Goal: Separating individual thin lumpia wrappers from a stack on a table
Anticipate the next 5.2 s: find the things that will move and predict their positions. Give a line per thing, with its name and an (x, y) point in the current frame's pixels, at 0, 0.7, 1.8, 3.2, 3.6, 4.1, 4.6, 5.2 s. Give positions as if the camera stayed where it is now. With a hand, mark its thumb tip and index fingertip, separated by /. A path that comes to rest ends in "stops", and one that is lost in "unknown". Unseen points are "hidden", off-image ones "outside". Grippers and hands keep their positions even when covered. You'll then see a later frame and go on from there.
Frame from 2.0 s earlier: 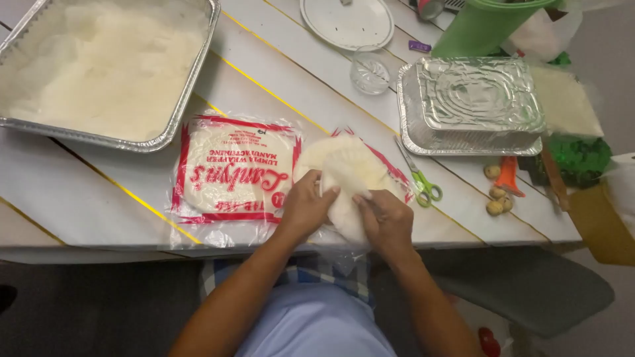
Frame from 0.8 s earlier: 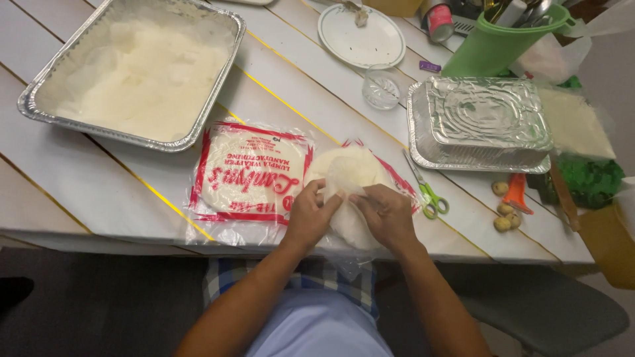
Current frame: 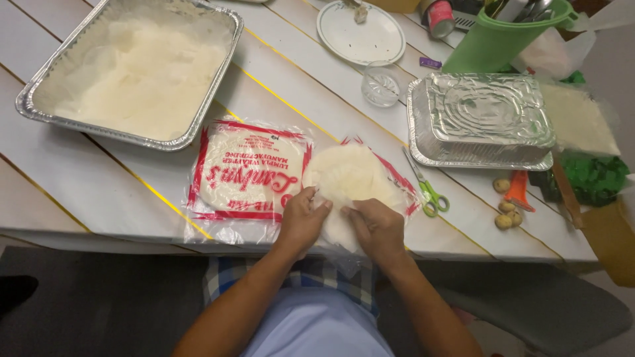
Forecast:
left hand: (323, 203)/(321, 192) (324, 201)/(321, 190) (325, 202)/(323, 189) (340, 205)/(339, 193) (341, 206)/(339, 195) (339, 202)/(341, 192) stops
right hand: (348, 207)/(348, 208) (351, 200)/(353, 203) (355, 196)/(357, 200) (353, 197)/(352, 197) (347, 200)/(347, 189) (346, 189)/(349, 193) (353, 188)/(353, 193) (344, 201)/(351, 191)

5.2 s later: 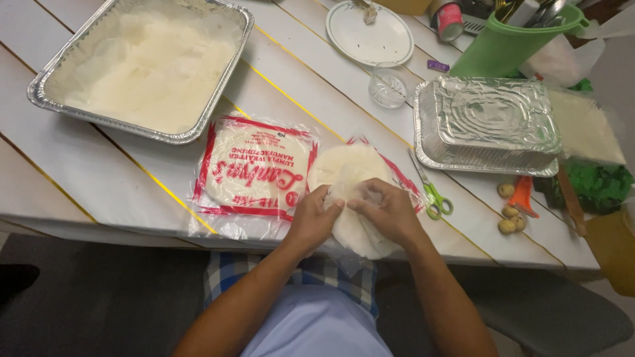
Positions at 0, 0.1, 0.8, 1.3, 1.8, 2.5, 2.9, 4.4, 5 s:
right hand: (350, 201)/(356, 190) (346, 200)/(352, 192) (353, 196)/(356, 194) (350, 198)/(354, 196) (355, 196)/(357, 197) (362, 198)/(363, 202) (357, 205)/(364, 189) (369, 193)/(372, 196) (373, 194)/(376, 197)

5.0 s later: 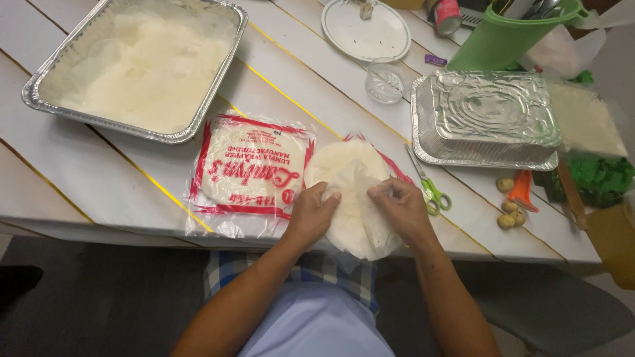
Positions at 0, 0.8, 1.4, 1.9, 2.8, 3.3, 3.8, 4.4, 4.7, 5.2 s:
left hand: (339, 193)/(340, 193) (344, 199)/(341, 199) (357, 193)/(353, 192) (350, 195)/(348, 196) (348, 195)/(346, 199) (355, 188)/(351, 191) (352, 185)/(350, 189) (347, 189)/(345, 194) stops
right hand: (370, 191)/(373, 194) (366, 198)/(371, 193) (367, 202)/(378, 192) (367, 194)/(374, 197) (368, 195)/(374, 198) (364, 203)/(375, 201) (365, 197)/(375, 192) (368, 187)/(369, 193) stops

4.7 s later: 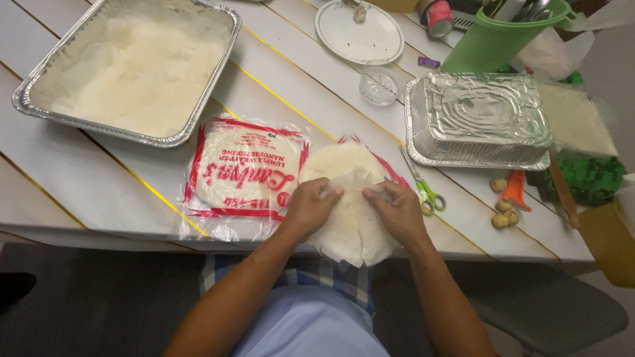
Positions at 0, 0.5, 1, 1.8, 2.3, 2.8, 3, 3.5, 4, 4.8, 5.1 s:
right hand: (365, 189)/(367, 196) (364, 193)/(367, 195) (363, 183)/(365, 188) (368, 183)/(366, 192) (364, 191)/(368, 190) (364, 178)/(362, 184) (366, 178)/(363, 186) (351, 186)/(359, 169) (353, 177)/(355, 183) (369, 177)/(367, 187) (371, 178)/(370, 187)

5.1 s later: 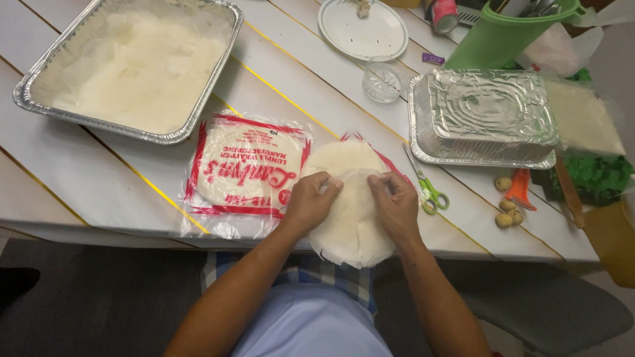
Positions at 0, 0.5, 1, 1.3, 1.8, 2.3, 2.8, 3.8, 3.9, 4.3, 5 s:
left hand: (336, 181)/(338, 187) (351, 177)/(348, 178) (342, 175)/(342, 180) (345, 176)/(343, 184) (338, 171)/(337, 182) (336, 171)/(335, 183) (338, 173)/(337, 182) (341, 182)/(332, 177) (341, 184)/(332, 178) stops
right hand: (374, 175)/(372, 185) (368, 181)/(368, 189) (373, 176)/(371, 186) (365, 178)/(367, 181) (366, 174)/(367, 184) (370, 172)/(371, 184) (372, 172)/(371, 183) (356, 178)/(365, 179) (356, 178)/(365, 179) (359, 178)/(368, 181) (355, 183)/(364, 185)

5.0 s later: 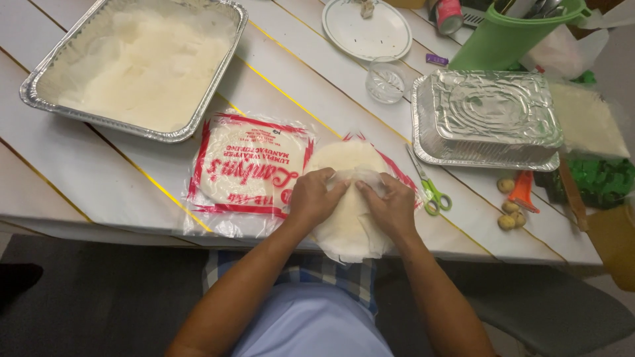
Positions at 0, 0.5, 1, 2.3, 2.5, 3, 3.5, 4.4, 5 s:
thin round lumpia wrapper: (351, 212) (352, 212) (352, 212) (356, 214) (357, 214) (359, 212) (360, 209) (361, 207) (363, 204)
left hand: (343, 183)/(339, 180) (344, 183)/(334, 175) (344, 184)/(338, 180) (349, 178)/(346, 178) (348, 178)/(346, 177) (341, 183)/(339, 167) (350, 208)/(345, 202) (348, 214)/(347, 208) (347, 214)/(348, 209)
right hand: (357, 183)/(367, 184) (362, 181)/(370, 188) (352, 186)/(366, 178) (364, 183)/(364, 185) (364, 183)/(366, 184) (362, 188)/(370, 188) (367, 204)/(369, 176) (370, 191)/(378, 182) (377, 188)/(385, 182)

